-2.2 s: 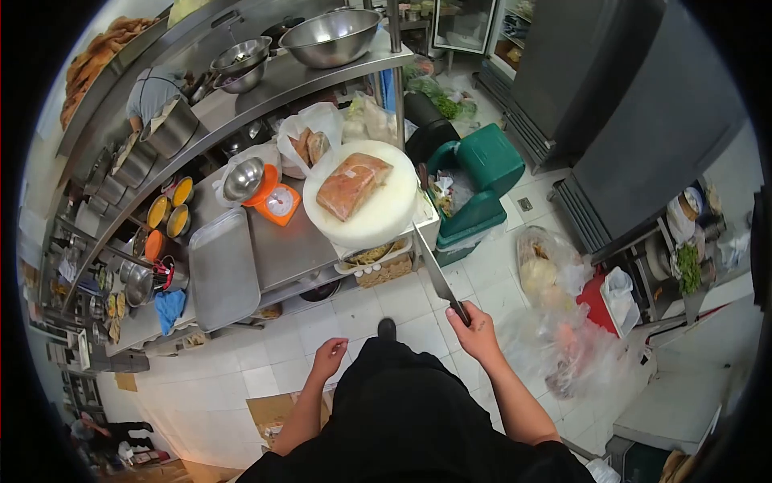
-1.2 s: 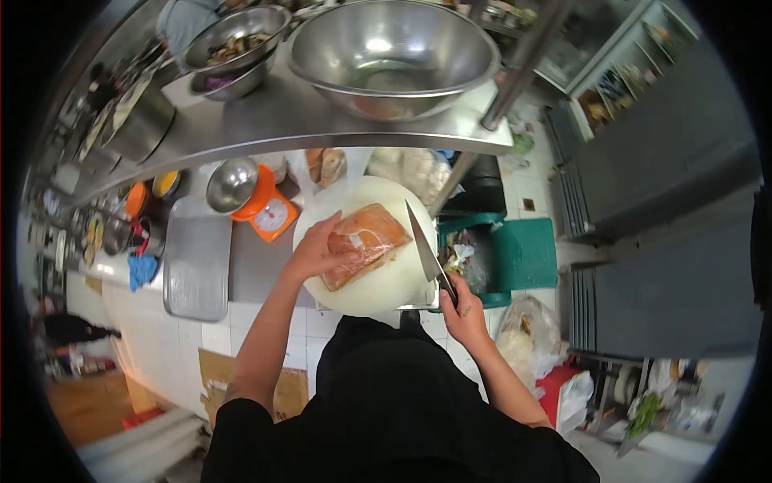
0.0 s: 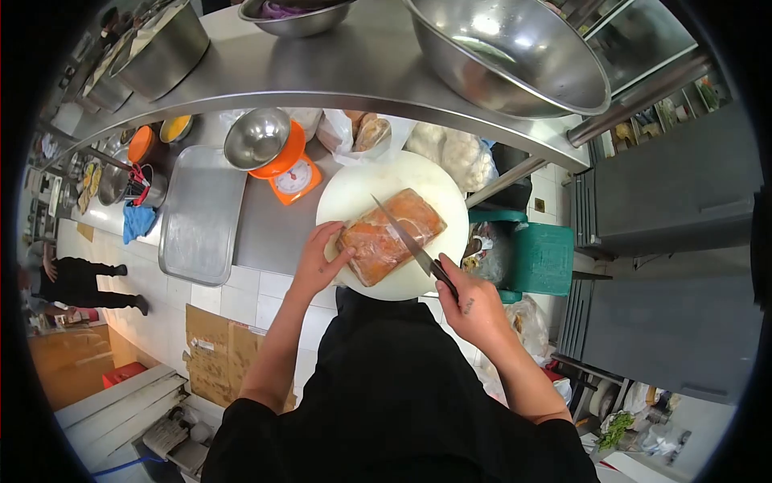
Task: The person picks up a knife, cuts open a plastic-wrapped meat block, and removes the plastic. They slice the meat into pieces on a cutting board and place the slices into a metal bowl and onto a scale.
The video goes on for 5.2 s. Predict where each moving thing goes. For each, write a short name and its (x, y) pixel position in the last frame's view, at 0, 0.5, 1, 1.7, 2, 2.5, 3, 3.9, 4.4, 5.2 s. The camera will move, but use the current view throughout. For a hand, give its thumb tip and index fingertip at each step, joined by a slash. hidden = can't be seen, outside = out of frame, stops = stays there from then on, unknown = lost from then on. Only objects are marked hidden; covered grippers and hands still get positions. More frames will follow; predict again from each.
kitchen knife with black handle: (415, 248) (409, 248) (415, 251) (376, 217) (388, 228) (402, 234) (409, 241) (402, 257) (397, 265) (395, 261)
meat block (main piece): (390, 235) (391, 234) (394, 234) (373, 227) (367, 219) (372, 223) (372, 239) stops
left hand: (350, 250)/(341, 225) (341, 247)/(338, 231) (338, 245)/(336, 231) (385, 270)/(359, 214) (380, 263)/(353, 209) (380, 269)/(360, 211) (376, 272)/(358, 214) (362, 252)/(345, 227) (356, 251)/(346, 223) (370, 261)/(369, 241)
right hand: (443, 285)/(445, 256) (436, 287)/(437, 257) (439, 290)/(440, 259) (395, 232)/(402, 223) (408, 251)/(420, 245) (415, 252)/(426, 238) (425, 259)/(438, 254) (426, 292)/(430, 265) (419, 300)/(422, 273) (417, 297)/(425, 281)

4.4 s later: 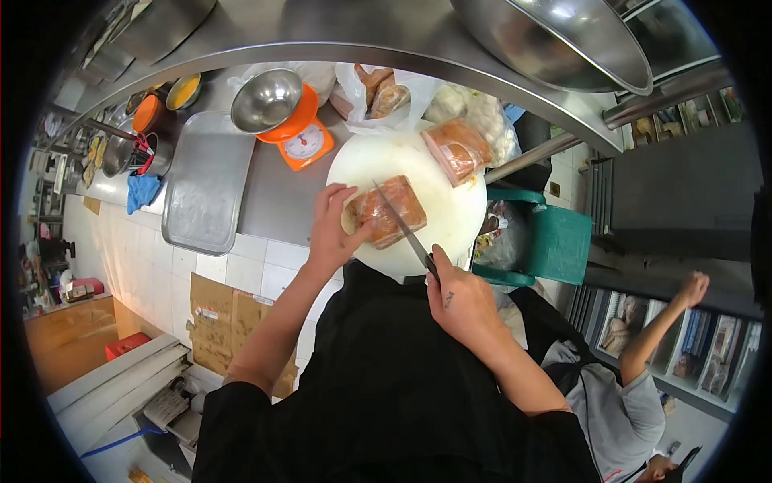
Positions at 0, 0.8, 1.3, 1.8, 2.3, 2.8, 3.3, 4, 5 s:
kitchen knife with black handle: (413, 239) (411, 234) (407, 232) (394, 214) (415, 208) (407, 210) (437, 234) (443, 236) (456, 262)
meat block (main piece): (387, 211) (391, 209) (379, 206) (376, 204) (381, 187) (388, 203) (369, 190) (379, 194) (402, 173)
small plastic-wrapped meat piece: hidden hidden hidden (413, 187) (413, 187) (413, 187) (430, 178) stops
clear plastic wrap scrap: hidden hidden hidden hidden hidden hidden hidden (362, 188) (502, 226)
left hand: (368, 221)/(359, 191) (382, 232)/(382, 211) (382, 234)/(376, 216) (384, 235)/(374, 216) (392, 210)/(380, 166) (393, 212)/(369, 179) (375, 217)/(381, 176) (361, 195)/(353, 193) (507, 231)/(503, 223)
right hand: (433, 278)/(439, 249) (432, 275)/(441, 257) (422, 253)/(433, 243) (404, 241)/(419, 236) (429, 244)/(436, 218) (418, 243)/(424, 228) (451, 270)/(460, 254) (459, 272)/(466, 257) (457, 276)/(465, 263)

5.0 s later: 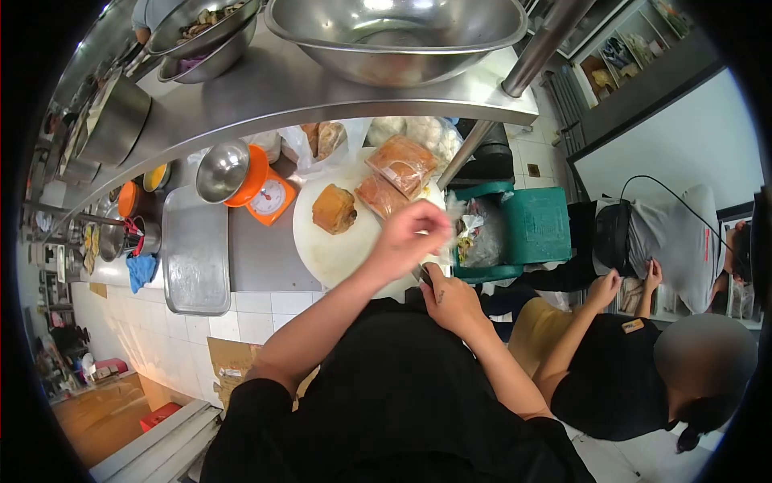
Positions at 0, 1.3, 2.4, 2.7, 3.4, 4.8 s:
kitchen knife with black handle: (421, 273) (378, 254) (328, 232) (332, 233) (399, 240) (389, 244)
meat block (main piece): (334, 209) (322, 240) (320, 238) (321, 237) (331, 255) (340, 221)
browned meat end slice: hidden hidden hidden (338, 233) (356, 226) (414, 41)
left hand: (447, 232)/(442, 226) (325, 227)/(313, 224) (330, 243)/(311, 226) (330, 243)/(312, 226) (348, 226)/(339, 205) (353, 235)/(329, 205)
right hand: (425, 286)/(430, 271) (397, 283)/(399, 264) (355, 264)/(361, 258) (350, 259)/(364, 258) (424, 274)/(438, 275) (407, 273)/(420, 266)

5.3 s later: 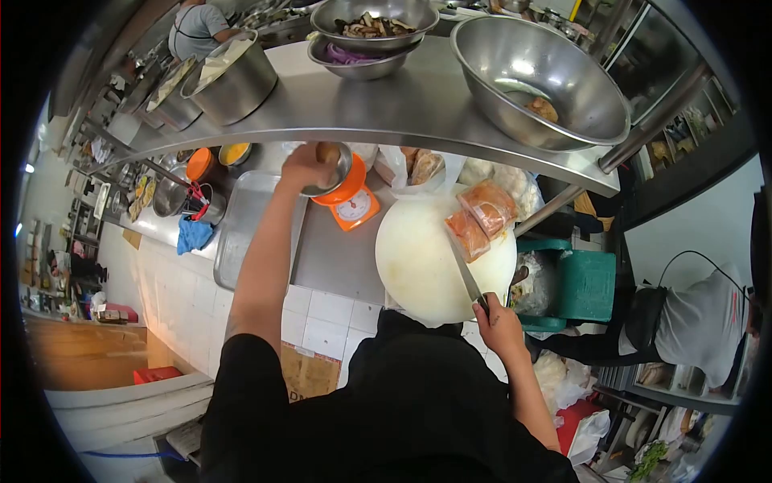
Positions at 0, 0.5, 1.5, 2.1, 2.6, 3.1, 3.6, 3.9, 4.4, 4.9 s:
kitchen knife with black handle: (467, 275) (468, 277) (468, 278) (464, 276) (461, 288) (456, 282) (454, 281) (437, 253) (461, 282) (459, 281)
meat block (main piece): (326, 156) (344, 165) (360, 179) (420, 259) (418, 260) (422, 259) (424, 257) (418, 253) (369, 188) (341, 169)
left hand: (335, 166)/(320, 145) (351, 180)/(337, 154) (363, 195)/(358, 171) (428, 276)/(421, 244) (422, 277)/(409, 238) (427, 273)/(421, 243) (425, 273)/(420, 244) (420, 259)/(412, 235) (382, 201)/(363, 171) (349, 185)/(331, 159)
right hand: (476, 308)/(486, 305) (476, 307)/(486, 304) (475, 308)/(483, 299) (476, 308)/(483, 298) (478, 325)/(486, 312) (473, 322)/(482, 315) (469, 312)/(478, 311) (449, 278)/(459, 277) (473, 312)/(481, 305) (470, 312)/(478, 304)

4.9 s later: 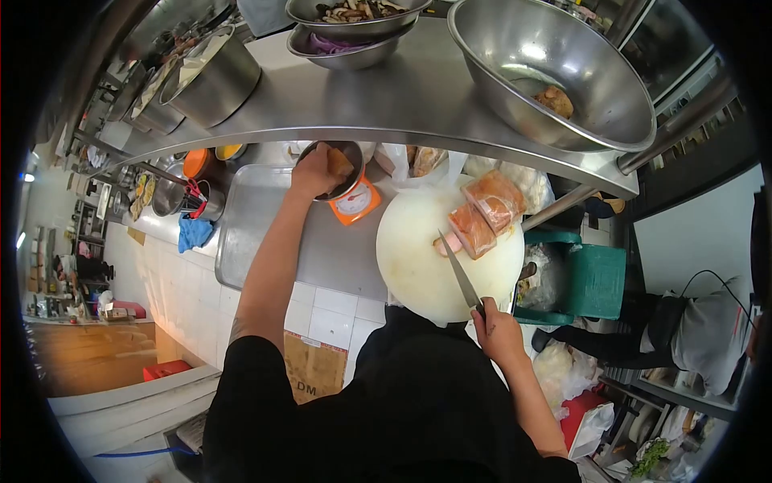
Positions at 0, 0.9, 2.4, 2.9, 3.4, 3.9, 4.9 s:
kitchen knife with black handle: (463, 280) (450, 284) (457, 269) (439, 250) (435, 251) (444, 277) (443, 278)
meat block (main piece): (338, 163) (342, 165) (479, 232) (477, 229) (479, 230) (381, 200) (332, 173)
left hand: (346, 179)/(326, 152) (347, 172)/(331, 142) (425, 274)/(430, 264) (426, 274)/(432, 265) (427, 274)/(431, 263) (358, 202)/(356, 179) (329, 173)/(323, 138)
right hand: (474, 313)/(483, 305) (466, 316)/(472, 302) (470, 302)/(475, 299) (452, 285)/(456, 279) (450, 281)/(458, 278) (457, 304)/(466, 302) (454, 307)/(465, 306)

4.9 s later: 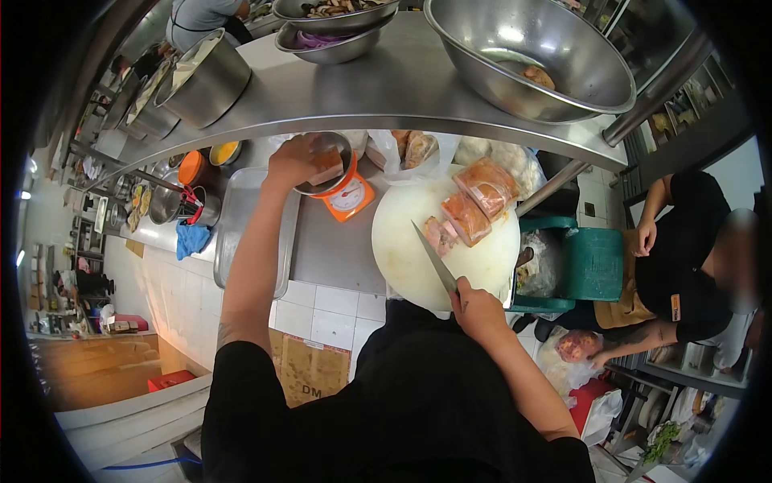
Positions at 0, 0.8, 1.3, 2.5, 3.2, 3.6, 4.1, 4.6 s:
kitchen knife with black handle: (439, 266) (438, 265) (424, 206) (431, 261) (502, 268) (485, 281) (500, 301) (523, 296)
meat block (main piece): (323, 165) (293, 158) (275, 186) (225, 183) (238, 182) stops
small pink meat slice: (448, 229) (448, 229) (448, 229) (448, 229) (445, 232) (437, 145) (522, 82) (522, 82)
thin meat slice with rind: (435, 237) (435, 237) (435, 237) (435, 237) (439, 237) (402, 165) (485, 72) (485, 72)
left hand: (322, 169)/(315, 135) (302, 167)/(289, 150) (285, 187)/(273, 186) (237, 189)/(231, 189) (452, 247)/(441, 224) (442, 166)/(417, 119) (450, 222)/(447, 201) (465, 241)/(469, 211)
right hand: (453, 294)/(463, 292) (449, 296)/(460, 291) (440, 236)/(449, 231) (438, 291)/(444, 277) (514, 300)/(511, 305) (499, 307)/(501, 302) (510, 325)/(512, 321) (535, 321)/(538, 318)

